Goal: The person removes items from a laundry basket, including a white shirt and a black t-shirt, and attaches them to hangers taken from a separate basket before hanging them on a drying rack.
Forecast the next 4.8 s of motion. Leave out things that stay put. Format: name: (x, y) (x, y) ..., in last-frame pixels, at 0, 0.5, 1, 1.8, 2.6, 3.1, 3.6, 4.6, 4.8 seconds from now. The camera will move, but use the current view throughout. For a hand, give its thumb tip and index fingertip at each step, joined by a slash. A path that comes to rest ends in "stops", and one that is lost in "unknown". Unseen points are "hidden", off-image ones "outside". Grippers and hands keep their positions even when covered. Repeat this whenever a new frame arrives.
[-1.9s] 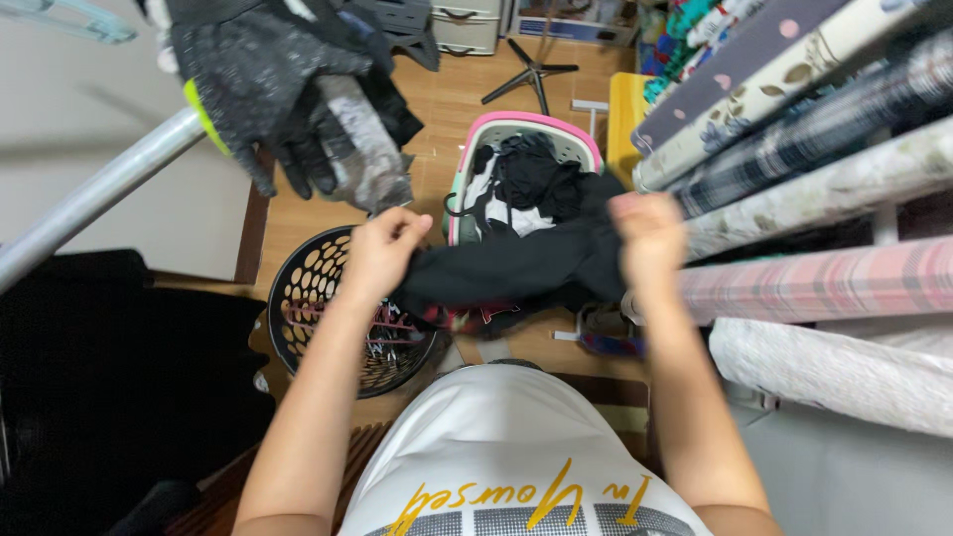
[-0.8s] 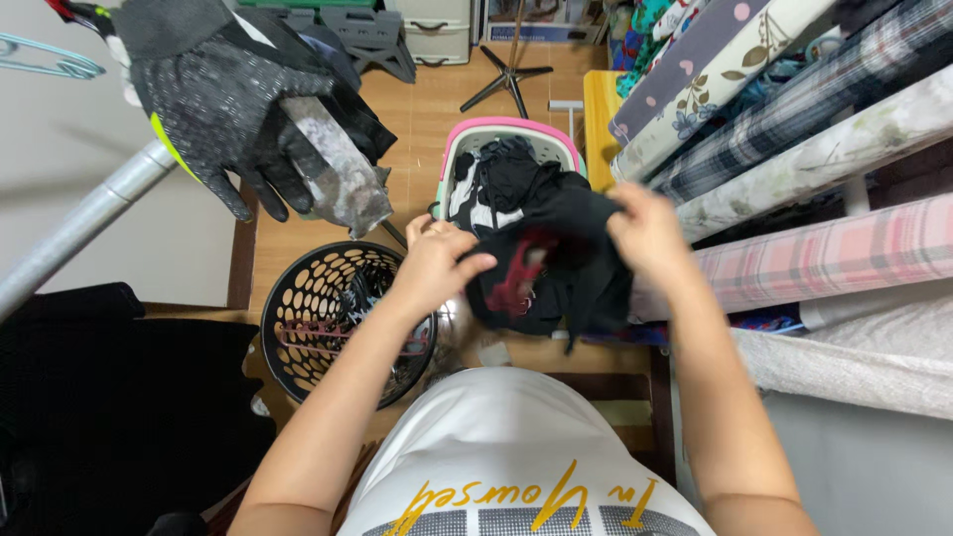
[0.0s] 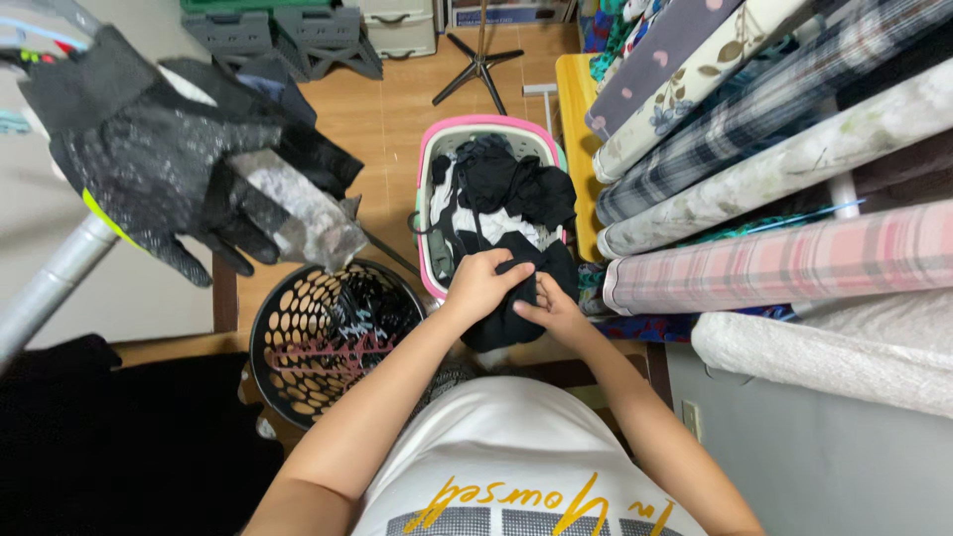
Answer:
black t-shirt with red print: (514, 298) (532, 272) (561, 270) (549, 289) (544, 295) (532, 315) (530, 311) (534, 318) (522, 317)
black plastic hanger: (450, 226) (450, 226) (450, 226) (465, 186) (449, 258) (460, 269) (466, 238) (557, 212) (516, 241)
left hand: (529, 267)/(509, 275) (505, 213)/(498, 222) (476, 250)/(460, 259) (422, 229)/(414, 225) (377, 304)/(341, 308) (397, 300)/(359, 308) (431, 273)/(401, 276) (393, 326)/(370, 339) (427, 341)/(383, 347)
right hand: (522, 304)/(519, 281) (595, 244)/(586, 248) (645, 239)/(628, 229) (612, 233)/(626, 234) (571, 208)/(568, 211) (534, 245)/(537, 249) (510, 237)/(501, 216) (612, 193)/(609, 167) (572, 227)/(589, 207)

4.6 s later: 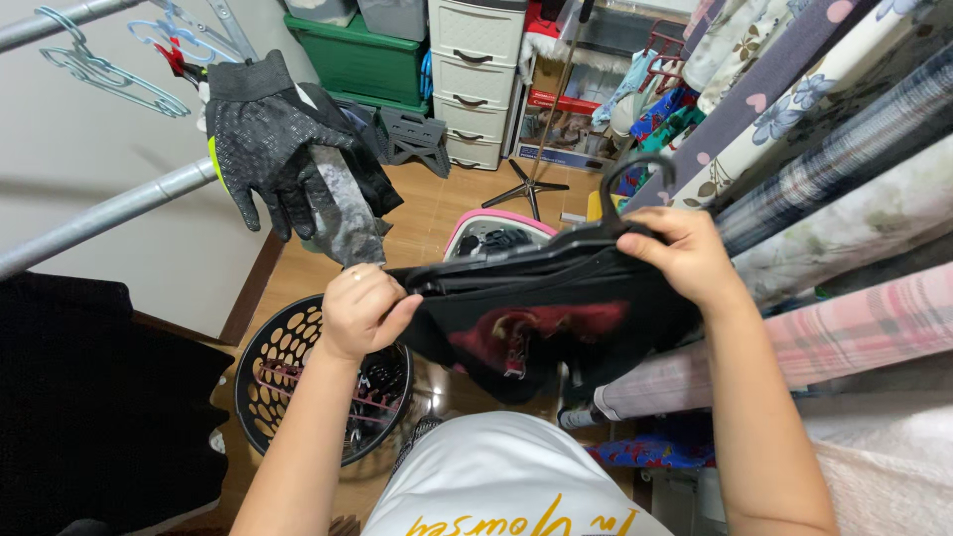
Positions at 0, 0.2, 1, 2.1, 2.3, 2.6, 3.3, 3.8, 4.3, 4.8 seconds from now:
black t-shirt with red print: (536, 325) (526, 322) (496, 308) (450, 350) (464, 360) (475, 402) (499, 420) (444, 430) (343, 415) (229, 491)
black plastic hanger: (573, 246) (536, 263) (475, 230) (456, 257) (465, 277) (487, 363) (516, 369) (485, 302) (368, 344) (197, 413)
left hand: (421, 295)/(400, 300) (448, 305)/(414, 297) (376, 269)/(347, 264) (284, 267)/(270, 269) (360, 333)/(345, 314) (363, 413)/(378, 356) (397, 405)/(413, 377) (337, 387)/(327, 378) (226, 465)/(211, 443) outside
right hand: (620, 243)/(622, 225) (583, 270)/(600, 259) (621, 267)/(620, 235) (549, 289)/(569, 276) (556, 311)/(588, 289) (580, 422)/(566, 396) (636, 426)/(630, 391) (599, 343)/(596, 308) (484, 338)/(479, 317) (335, 327)/(340, 308)

